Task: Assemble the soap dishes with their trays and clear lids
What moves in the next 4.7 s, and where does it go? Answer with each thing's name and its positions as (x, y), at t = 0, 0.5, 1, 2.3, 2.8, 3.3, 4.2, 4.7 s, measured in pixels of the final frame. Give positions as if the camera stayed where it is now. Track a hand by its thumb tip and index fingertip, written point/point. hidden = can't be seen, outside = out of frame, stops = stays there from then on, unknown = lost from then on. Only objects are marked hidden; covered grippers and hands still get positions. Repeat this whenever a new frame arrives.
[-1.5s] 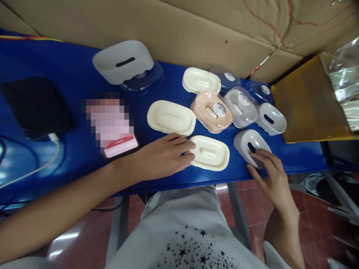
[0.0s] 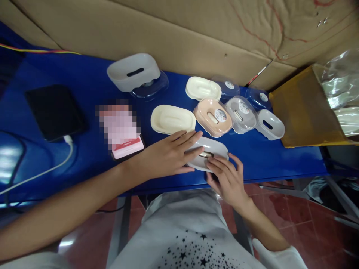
grey slotted soap tray: (207, 155) (205, 154) (203, 152) (204, 163) (205, 161) (216, 151) (246, 139) (246, 139)
grey slotted soap tray: (270, 125) (270, 125) (270, 125) (270, 125) (270, 125) (270, 125) (186, 194) (226, 156)
cream soap dish base: (173, 120) (173, 120) (173, 120) (173, 120) (173, 120) (170, 116) (172, 115) (181, 136)
clear lid with sticker: (227, 87) (227, 87) (223, 84) (206, 160) (206, 159) (217, 150) (247, 137) (247, 137)
left hand: (192, 167)/(203, 149) (192, 166)/(203, 148) (191, 164)/(198, 149) (196, 176)/(208, 140) (194, 173)/(208, 140) (168, 128)/(171, 125) (171, 130)/(174, 113) (172, 147)/(184, 119)
right hand: (209, 171)/(203, 161) (245, 104)/(240, 95) (217, 98)/(218, 76) (204, 176)/(198, 157) (203, 174)/(201, 153) (219, 170)/(220, 155) (189, 210)/(182, 208) (218, 169)/(218, 156)

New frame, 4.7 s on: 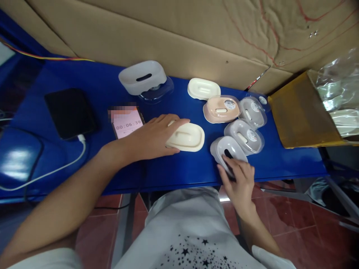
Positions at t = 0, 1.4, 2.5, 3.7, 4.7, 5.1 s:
grey slotted soap tray: (228, 154) (195, 142) (187, 122) (190, 127) stops
cream soap dish base: (186, 137) (195, 142) (187, 122) hidden hidden hidden
cream soap dish base: (204, 89) (198, 87) (214, 149) (209, 151) stops
clear lid with sticker: (157, 90) (157, 90) (157, 90) (169, 102) (189, 124) (189, 122)
left hand: (176, 147)/(188, 120) (188, 156)/(197, 126) (183, 137)/(176, 107) (169, 118)/(167, 103) (191, 146)/(195, 116) (186, 140)/(193, 116)
right hand: (221, 168)/(220, 155) (200, 101)/(197, 95) (216, 166)/(206, 158) (201, 144)/(194, 135) (207, 134)/(191, 121) (205, 136)/(191, 121)

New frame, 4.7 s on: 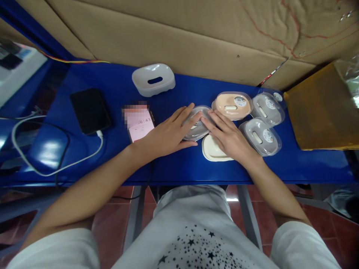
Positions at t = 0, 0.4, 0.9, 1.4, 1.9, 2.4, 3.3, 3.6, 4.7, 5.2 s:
grey slotted soap tray: (196, 124) (197, 122) (185, 93) stops
grey slotted soap tray: (154, 80) (154, 80) (154, 80) (153, 79) (207, 107) (206, 137) stops
cream soap dish base: (216, 149) (216, 149) (216, 147) (204, 139) (208, 139) (208, 139) (207, 133) (207, 134) (207, 133) hidden
clear lid with sticker: (197, 122) (197, 120) (184, 89) stops
clear lid with sticker: (273, 97) (273, 97) (273, 97) (273, 97) (273, 97) (273, 97) (275, 98) (275, 98) (235, 119) (207, 133)
left hand: (198, 144)/(203, 114) (193, 138)/(201, 114) (176, 101)/(169, 78) (154, 93)/(149, 83) (189, 122)/(196, 113) (197, 149)/(199, 142) (198, 148)/(198, 142) (195, 144)/(200, 141) (194, 150)/(205, 125) (199, 154)/(203, 106)
right hand: (215, 133)/(199, 119) (213, 134)/(199, 118) (209, 143)/(208, 142) (202, 150)/(198, 145) (248, 117)/(241, 112) (212, 147)/(210, 131) (276, 103)/(264, 99) (282, 103)/(276, 101) unknown

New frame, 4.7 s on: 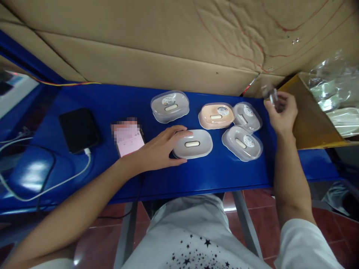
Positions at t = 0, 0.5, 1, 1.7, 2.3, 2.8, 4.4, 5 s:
grey slotted soap tray: (242, 143) (242, 143) (242, 143) (242, 143) (242, 143) (242, 143) (242, 143) (235, 145)
grey slotted soap tray: (170, 108) (170, 108) (170, 108) (159, 112) (158, 106) (161, 109) (161, 113) (161, 113)
grey slotted soap tray: (193, 143) (194, 145) (190, 143) (191, 131) (186, 130) (186, 130) (190, 135) (189, 136)
peach slotted soap tray: (216, 117) (216, 117) (216, 117) (216, 117) (211, 103) (216, 109) (222, 98) (220, 105)
cream soap dish base: (192, 143) hidden hidden hidden hidden hidden hidden (191, 151)
clear lid with sticker: (244, 142) (244, 142) (244, 142) (244, 142) (244, 142) (244, 142) (244, 142) (237, 142)
clear lid with sticker: (170, 103) (170, 103) (170, 103) (158, 107) (147, 96) stops
clear lid with sticker: (223, 124) (191, 142) (186, 141) (186, 130) (199, 117) stops
clear lid with sticker: (218, 113) (218, 113) (218, 113) (218, 113) (215, 100) hidden (224, 88) (224, 88)
left hand: (184, 160)/(192, 135) (188, 164)/(188, 119) (187, 157)/(192, 124) (162, 117)/(148, 105) (165, 121)/(165, 112) (162, 119)/(164, 117) (186, 148)/(191, 144) (185, 144)/(189, 143)

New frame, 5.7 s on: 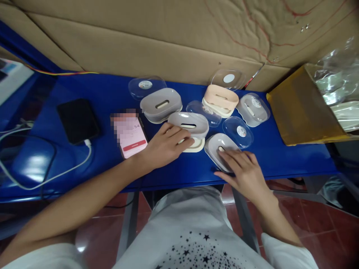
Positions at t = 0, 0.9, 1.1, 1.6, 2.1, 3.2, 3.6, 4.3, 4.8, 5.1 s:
grey slotted soap tray: (222, 152) (227, 137) (227, 137) (227, 137) (227, 137) (227, 137) (228, 145) (246, 118) stops
grey slotted soap tray: (188, 125) (186, 124) (186, 123) (187, 124) (199, 114) (199, 114) (199, 114) (199, 114) (199, 115) (201, 119)
grey slotted soap tray: (253, 111) (252, 107) (253, 108) (251, 105) (256, 100) (269, 106) (263, 107) stops
cream soap dish base: hidden (218, 153) (218, 153) (218, 153) (218, 153) (218, 153) (218, 153) (223, 152) (244, 146) (244, 146)
cream soap dish base: (192, 143) (184, 142) (186, 141) (190, 143) (186, 138) (181, 137) (186, 144) (192, 148) stops
cream soap dish base: hidden hidden hidden hidden (247, 112) (245, 111) (240, 99) stops
clear lid with sticker: (204, 113) (204, 113) (204, 113) (204, 113) (204, 113) (204, 113) (204, 113) (204, 113) (201, 110) (201, 95)
clear lid with sticker: (255, 107) (255, 103) (263, 101) stops
left hand: (183, 138)/(191, 142) (189, 150)/(190, 150) (188, 151)/(190, 151) (188, 147)/(188, 145) (186, 145)/(192, 129) (159, 110)/(160, 108) (183, 155)/(188, 142) (187, 159)/(195, 144) (187, 156)/(198, 133) (186, 157)/(198, 135)
right hand: (218, 170)/(215, 151) (250, 115)/(256, 99) (263, 108)/(264, 99) (246, 113)/(245, 107) (264, 103)/(257, 100) (253, 111)/(246, 106) (233, 163)/(227, 149) (226, 165)/(219, 151) (209, 125)/(207, 105) (220, 116)/(213, 112)

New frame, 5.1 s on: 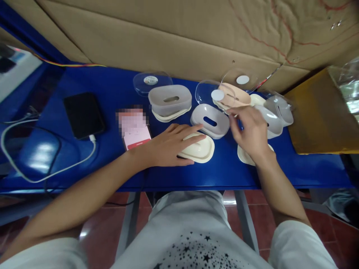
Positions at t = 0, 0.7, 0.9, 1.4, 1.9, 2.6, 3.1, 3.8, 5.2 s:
grey slotted soap tray: (170, 99) (170, 99) (170, 99) (170, 99) (170, 99) (170, 99) (170, 99) (170, 99) (187, 132)
grey slotted soap tray: (210, 121) (208, 122) (197, 129) (196, 132) (197, 132) (195, 132) (195, 131) (198, 133) (225, 121)
cream soap dish base: (170, 116) (170, 116) (170, 116) (170, 116) (170, 116) (170, 116) (170, 116) (170, 116) (187, 132)
cream soap dish base: (196, 147) (193, 135) (192, 142) (193, 133) (194, 133) (194, 133) (194, 131) (196, 133) hidden
clear lid with sticker: (212, 96) (204, 99) (204, 99) (204, 99) (204, 99) (221, 104) (198, 126) (199, 130) (226, 118)
left hand: (191, 159)/(205, 137) (190, 149)/(193, 113) (191, 149)/(192, 108) (188, 148)/(193, 118) (190, 149)/(198, 125) (189, 149)/(194, 106) (191, 148)/(194, 106) (196, 153)/(197, 112) (183, 128)/(182, 124)
right hand: (231, 119)/(223, 114) (213, 135)/(207, 124) (203, 144)/(193, 136) (200, 148)/(188, 139) (201, 147)/(190, 140) (239, 111)/(232, 107) (213, 130)/(208, 112) (202, 148)/(201, 122) (199, 146)/(193, 137)

